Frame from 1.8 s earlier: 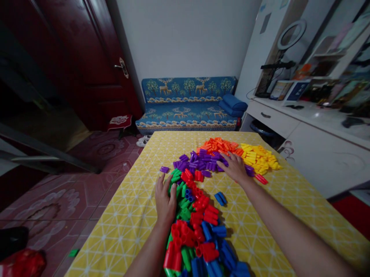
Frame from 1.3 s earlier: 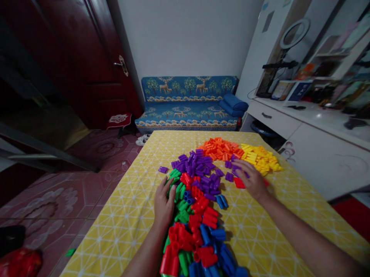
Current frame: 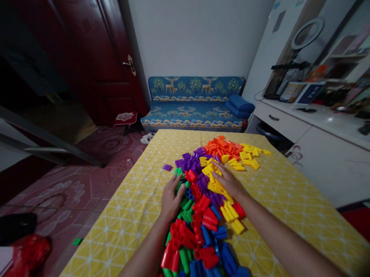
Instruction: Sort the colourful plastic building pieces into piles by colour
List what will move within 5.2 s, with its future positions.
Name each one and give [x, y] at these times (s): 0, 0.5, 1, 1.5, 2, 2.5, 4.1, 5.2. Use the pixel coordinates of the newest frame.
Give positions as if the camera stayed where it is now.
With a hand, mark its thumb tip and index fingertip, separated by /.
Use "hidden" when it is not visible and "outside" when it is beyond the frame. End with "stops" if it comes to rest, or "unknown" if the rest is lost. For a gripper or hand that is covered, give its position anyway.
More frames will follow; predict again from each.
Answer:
mixed pile of colourful building pieces: [199, 222] [194, 224] [193, 220] [191, 218] [188, 213] [189, 217] [202, 208] [199, 205]
bunch of purple building pieces: [197, 168] [191, 160] [191, 160] [191, 160] [191, 160] [191, 160] hidden hidden
bunch of yellow building pieces: [220, 183] [185, 191] [199, 199] [200, 198] [200, 198] [200, 198] hidden hidden
bunch of orange building pieces: [223, 148] [223, 148] [223, 148] [223, 148] [223, 148] [223, 148] [221, 155] [223, 179]
left hand: [184, 185]/[182, 174] [167, 182]/[174, 176] [171, 179]/[170, 171] [171, 159]/[172, 156] [175, 161]/[177, 159] [178, 162]/[179, 158] [222, 153]/[220, 143] [208, 164]/[207, 152]
right hand: [213, 172]/[211, 162] [182, 192]/[180, 177] [225, 204]/[226, 188] [246, 173]/[241, 167] unknown

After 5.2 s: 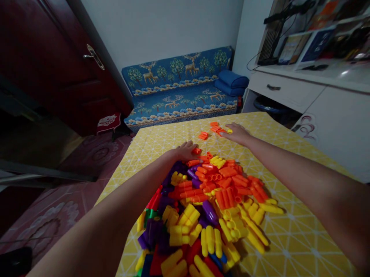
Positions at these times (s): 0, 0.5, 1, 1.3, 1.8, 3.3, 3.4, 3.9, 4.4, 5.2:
mixed pile of colourful building pieces: [199, 212] [201, 209] [199, 213] [194, 218] [188, 226] [183, 229] [181, 232] [186, 215] [186, 220] [194, 240]
bunch of orange building pieces: [223, 178] [223, 178] [216, 176] [222, 184] [182, 185] hidden hidden hidden hidden hidden
left hand: [201, 162]/[199, 147] [201, 164]/[197, 142] [200, 166]/[199, 152] [177, 192]/[185, 176] [155, 205]/[152, 183] [157, 215]/[160, 184] [156, 214]/[166, 183] [155, 160]/[152, 154] [167, 161]/[170, 149] outside
right hand: [220, 134]/[224, 129] [204, 130]/[207, 127] [192, 147]/[188, 155] [233, 147]/[227, 145] [181, 185]/[187, 163] [188, 204]/[190, 177] [177, 201]/[177, 174] [215, 140]/[222, 135] [178, 154]/[179, 148] outside

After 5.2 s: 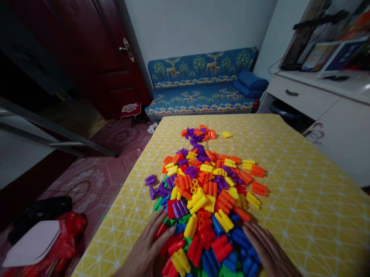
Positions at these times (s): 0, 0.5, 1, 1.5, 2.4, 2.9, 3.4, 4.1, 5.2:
mixed pile of colourful building pieces: [202, 204] [202, 191] [201, 172] [202, 175] [197, 195] [198, 195] [192, 195] [193, 194] [192, 180]
left hand: outside/[175, 232] [197, 228]/[187, 182] [186, 166]/[181, 145] [174, 164]/[172, 156] [180, 207]/[183, 183] unknown
right hand: [243, 271]/[243, 228] [218, 214]/[217, 179] [218, 162]/[224, 138] [231, 159]/[231, 150] [213, 202]/[211, 170] [229, 205]/[235, 176] [195, 176]/[197, 153] [212, 247]/[214, 207] [214, 136]/[214, 134]

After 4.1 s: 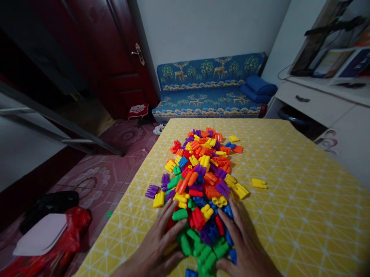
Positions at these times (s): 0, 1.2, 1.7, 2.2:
mixed pile of colourful building pieces: [199, 196] [198, 182] stops
left hand: [182, 254]/[186, 222] [177, 155]/[171, 148] [169, 152]/[173, 147] [166, 151]/[171, 148]
right hand: [218, 251]/[221, 211] [221, 139]/[221, 138] [194, 148]/[195, 139] [209, 127]/[212, 126]

